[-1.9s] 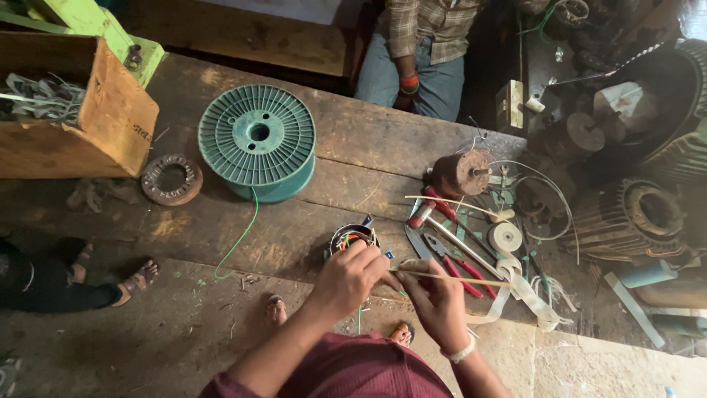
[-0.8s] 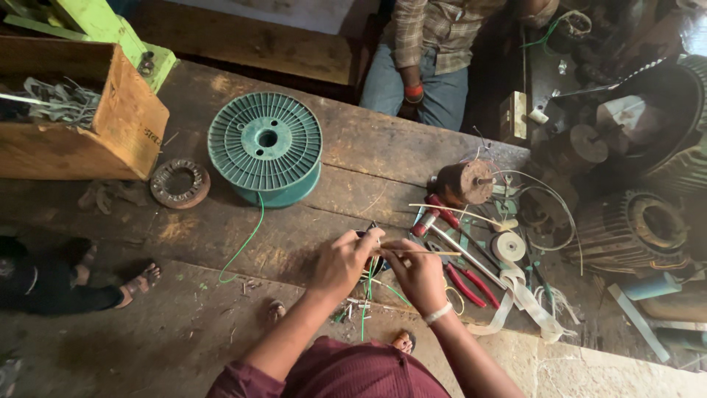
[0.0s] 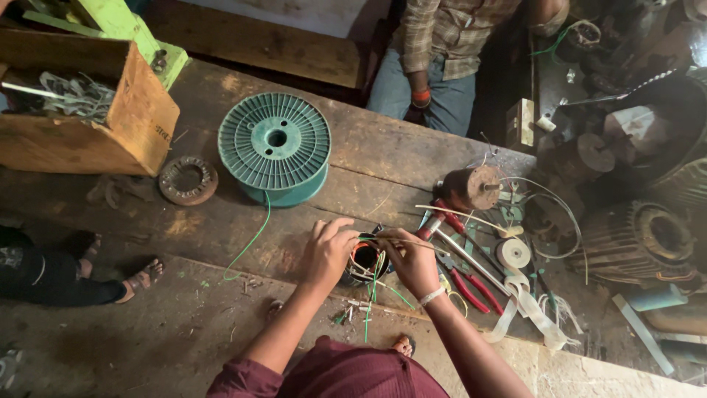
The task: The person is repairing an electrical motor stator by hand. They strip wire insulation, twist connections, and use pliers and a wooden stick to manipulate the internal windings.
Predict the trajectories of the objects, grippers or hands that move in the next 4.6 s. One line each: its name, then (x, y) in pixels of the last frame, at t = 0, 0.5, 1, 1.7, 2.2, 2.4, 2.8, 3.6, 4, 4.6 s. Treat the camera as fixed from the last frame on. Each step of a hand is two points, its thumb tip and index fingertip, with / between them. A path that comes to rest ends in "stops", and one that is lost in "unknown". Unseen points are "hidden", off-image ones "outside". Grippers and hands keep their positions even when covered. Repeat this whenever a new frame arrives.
cream insulation sleeve: (407, 243) (406, 247) (406, 248) (410, 229) (357, 200) (366, 198) (378, 213) (374, 237) (353, 238) (309, 245)
left hand: (356, 238)/(356, 229) (358, 242)/(362, 233) (361, 248)/(358, 239) (358, 248)/(360, 241) (367, 224)/(359, 211) (368, 213)/(353, 197) (376, 226)/(376, 218) (367, 239)/(362, 234) (354, 238)/(350, 234) (374, 306)/(362, 292)
right hand: (380, 240)/(380, 233) (371, 241)/(371, 234) (371, 244)/(371, 237) (366, 241)/(377, 247) (380, 227)/(386, 215) (388, 225)/(390, 222) (392, 226)/(404, 191) (385, 248)/(372, 226) (387, 259)/(381, 238) (460, 241)/(471, 222)

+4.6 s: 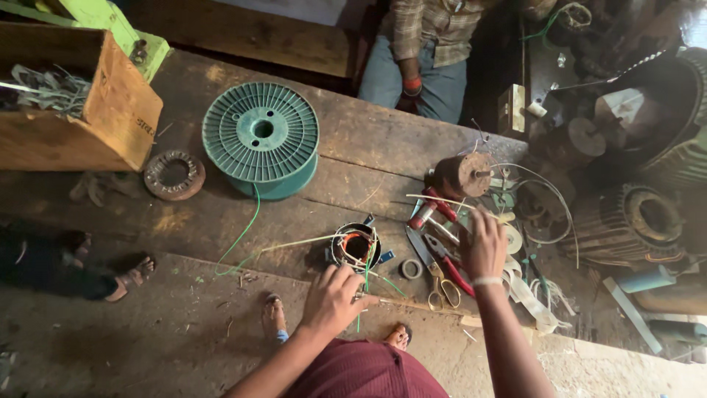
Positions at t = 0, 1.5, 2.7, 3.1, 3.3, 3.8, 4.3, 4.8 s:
long cream insulation sleeve: (451, 202) (453, 321) (456, 233) (467, 222) stops
cut piece of cream insulation sleeve: hidden hidden hidden hidden (411, 255) (443, 264) (442, 264) (465, 273)
brass-handled scissors: (434, 270) (434, 270) (445, 273) (456, 263) (451, 250) stops
left hand: (372, 298)/(360, 284) (406, 308)/(407, 295) (417, 240)/(412, 236) (421, 260)/(417, 254) (425, 291)/(426, 284) (366, 311)/(361, 296) (361, 287)/(353, 289) (383, 275)/(386, 269)
right hand: (459, 231)/(470, 212) (413, 312)/(421, 301) (427, 315)/(430, 322) (449, 284)/(457, 271) (429, 281)/(417, 281) (428, 291)/(422, 289) (426, 288)/(421, 288) (434, 289)/(432, 281)

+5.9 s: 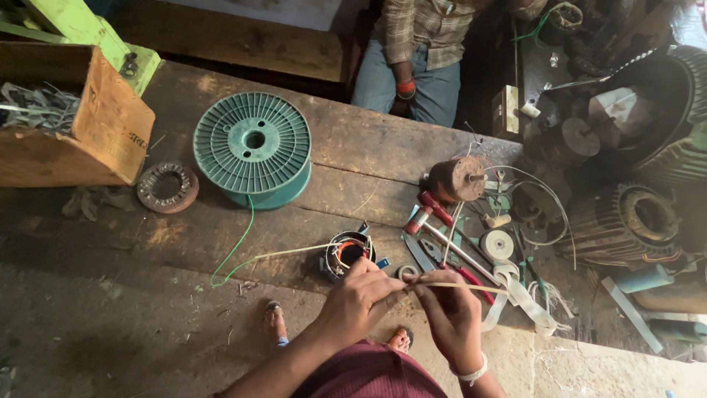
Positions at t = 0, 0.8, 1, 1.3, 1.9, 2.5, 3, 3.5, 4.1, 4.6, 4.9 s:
cut piece of cream insulation sleeve: (458, 286) (431, 256) (414, 256) (407, 252) (403, 250) (405, 245) (398, 244) (390, 260) (382, 282) (383, 261) (369, 271)
left hand: (403, 297)/(401, 285) (385, 264)/(387, 242) (380, 258)/(383, 239) (378, 268)/(376, 248) (371, 260)/(370, 254) (369, 260)/(371, 254) (372, 258)/(375, 243) (380, 261)/(381, 253) (358, 265)/(371, 259) (337, 264)/(347, 261) (345, 261)/(348, 257)
right hand: (420, 289)/(422, 279) (410, 262)/(409, 254) (397, 262)/(396, 255) (392, 258)/(390, 252) (387, 258)/(386, 252) (382, 253)/(390, 258) (390, 253)/(394, 240) (394, 260)/(388, 258) (384, 290)/(381, 285) (393, 276)/(392, 268) (378, 283)/(379, 278)

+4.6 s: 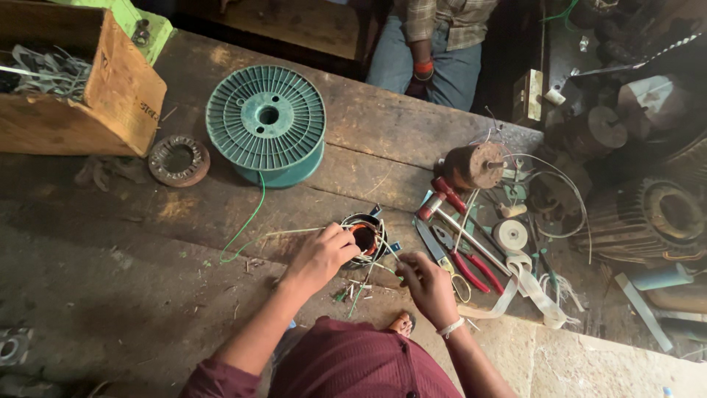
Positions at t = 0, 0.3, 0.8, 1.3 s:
cut piece of cream insulation sleeve: (391, 252) (377, 261) (377, 259) (380, 255)
left hand: (345, 253)/(355, 250) (353, 251)/(356, 247) (370, 248)/(376, 234) (377, 237)/(375, 230)
right hand: (401, 267)/(400, 260) (386, 274)/(386, 269) (384, 271)/(385, 263) (377, 265)/(386, 257)

